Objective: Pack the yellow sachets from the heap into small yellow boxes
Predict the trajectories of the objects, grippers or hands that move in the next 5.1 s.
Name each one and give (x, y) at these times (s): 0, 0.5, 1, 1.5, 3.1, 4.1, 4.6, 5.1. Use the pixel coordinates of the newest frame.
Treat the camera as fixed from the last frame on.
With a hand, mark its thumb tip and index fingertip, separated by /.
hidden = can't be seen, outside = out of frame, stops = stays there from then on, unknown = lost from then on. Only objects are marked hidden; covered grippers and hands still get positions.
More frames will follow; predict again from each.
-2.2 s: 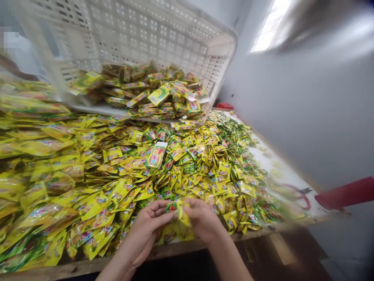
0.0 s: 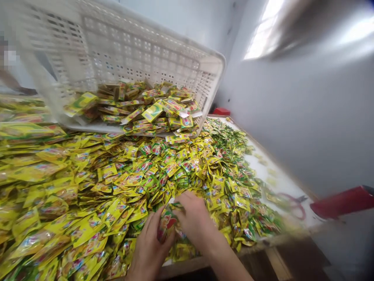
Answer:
small yellow box: (167, 222) (162, 242) (167, 246) (165, 245) hidden hidden hidden hidden
small yellow box: (179, 138) (179, 138) (179, 138) (179, 138) (179, 138) (179, 138) (179, 138) (165, 161)
bunch of yellow and green sachets: hidden hidden hidden hidden (179, 232) (172, 219) (188, 205) hidden
left hand: (172, 227)/(168, 207) (168, 246)/(169, 232) (164, 242)/(167, 236) (162, 232)/(164, 223) unknown
right hand: (180, 210)/(174, 207) (167, 240)/(165, 249) (173, 245)/(171, 240) (168, 230)/(168, 227) (178, 228)/(177, 224) (176, 215)/(177, 216) (188, 202)/(187, 198) unknown

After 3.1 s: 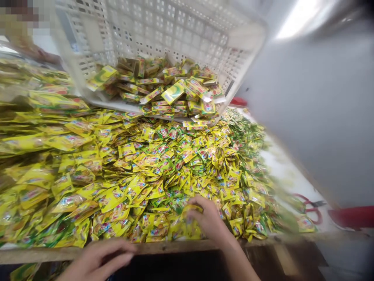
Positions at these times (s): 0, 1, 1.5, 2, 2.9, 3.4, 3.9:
small yellow box: (196, 124) (196, 124) (196, 124) (182, 144) (181, 219) (181, 219) (179, 222)
bunch of yellow and green sachets: (193, 212) (187, 200) (204, 190) hidden hidden hidden hidden
right hand: (192, 210)/(192, 205) (192, 197)/(191, 198) (205, 187)/(202, 183) unknown

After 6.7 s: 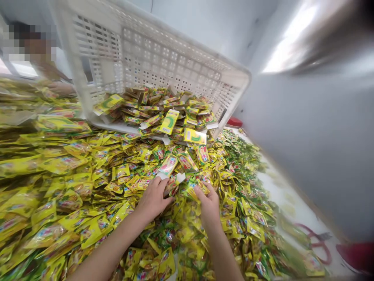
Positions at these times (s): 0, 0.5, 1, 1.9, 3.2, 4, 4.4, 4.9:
small yellow box: (172, 185) (180, 194) (183, 232) (184, 240) (178, 250) (174, 257) (175, 262) (175, 263)
bunch of yellow and green sachets: (196, 190) (200, 185) (193, 220) (198, 225) hidden hidden hidden hidden
left hand: (171, 195)/(170, 182) (176, 203)/(177, 184) (185, 241)/(182, 217) (187, 248)/(181, 242) (186, 263)/(184, 239) (181, 268)/(183, 247) (175, 263)/(180, 245) (173, 251)/(179, 240)
right hand: (196, 186)/(198, 182) (199, 183)/(201, 180) (195, 219)/(189, 217) (198, 221)/(199, 215) (184, 247)/(183, 247) (177, 264)/(176, 255) (187, 252)/(184, 247) (184, 254)/(179, 249)

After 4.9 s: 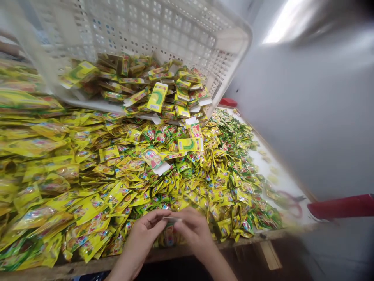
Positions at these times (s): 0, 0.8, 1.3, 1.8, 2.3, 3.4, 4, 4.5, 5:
small yellow box: (175, 155) (175, 155) (172, 157) (173, 162) (173, 162) (168, 205) (172, 226) (173, 233) (169, 231)
bunch of yellow and green sachets: hidden hidden hidden (170, 224) (153, 222) (194, 192) (174, 213) hidden hidden
left hand: (168, 221)/(173, 212) (170, 242)/(179, 233) unknown
right hand: (178, 222)/(173, 219) (185, 236)/(177, 232) (185, 161)/(180, 160) (173, 222)/(171, 225) (163, 234)/(158, 229) (195, 191)/(195, 192) (178, 213)/(177, 214) (179, 228)/(180, 226) (176, 220)/(176, 218)

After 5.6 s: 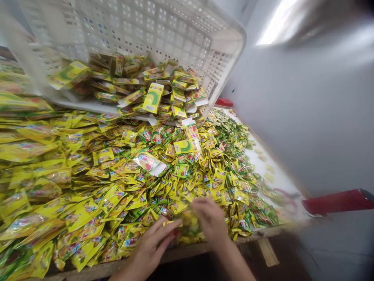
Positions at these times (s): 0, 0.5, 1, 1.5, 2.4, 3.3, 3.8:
small yellow box: (148, 163) (148, 163) (148, 163) (151, 186) (167, 225) (166, 227) (163, 234)
bunch of yellow and green sachets: hidden (206, 172) (184, 169) (187, 174) (173, 213) hidden hidden
right hand: (197, 208)/(190, 204) (206, 171)/(207, 165) (181, 171)/(190, 165) (182, 174)/(185, 171) (179, 215)/(180, 216) (169, 228)/(166, 229) (169, 226)/(166, 222)

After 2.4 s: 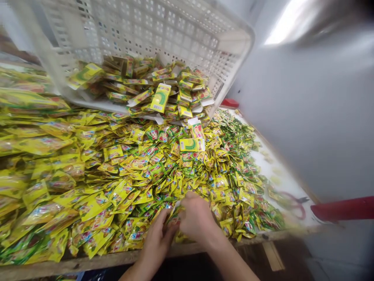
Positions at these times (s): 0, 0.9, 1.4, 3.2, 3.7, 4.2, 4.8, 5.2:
small yellow box: (171, 221) (171, 223) (168, 229) hidden hidden hidden hidden hidden
bunch of yellow and green sachets: hidden hidden hidden (201, 181) (202, 197) (207, 205) (186, 220) (194, 206)
left hand: (178, 222)/(176, 213) (172, 226)/(175, 213) (165, 222)/(168, 214) unknown
right hand: (183, 212)/(184, 213) (174, 224)/(171, 224) (174, 221)/(171, 218) (198, 181)/(197, 177) (200, 201)/(201, 197) (209, 205)/(207, 201) (187, 219)/(191, 221) (194, 211)/(193, 212)

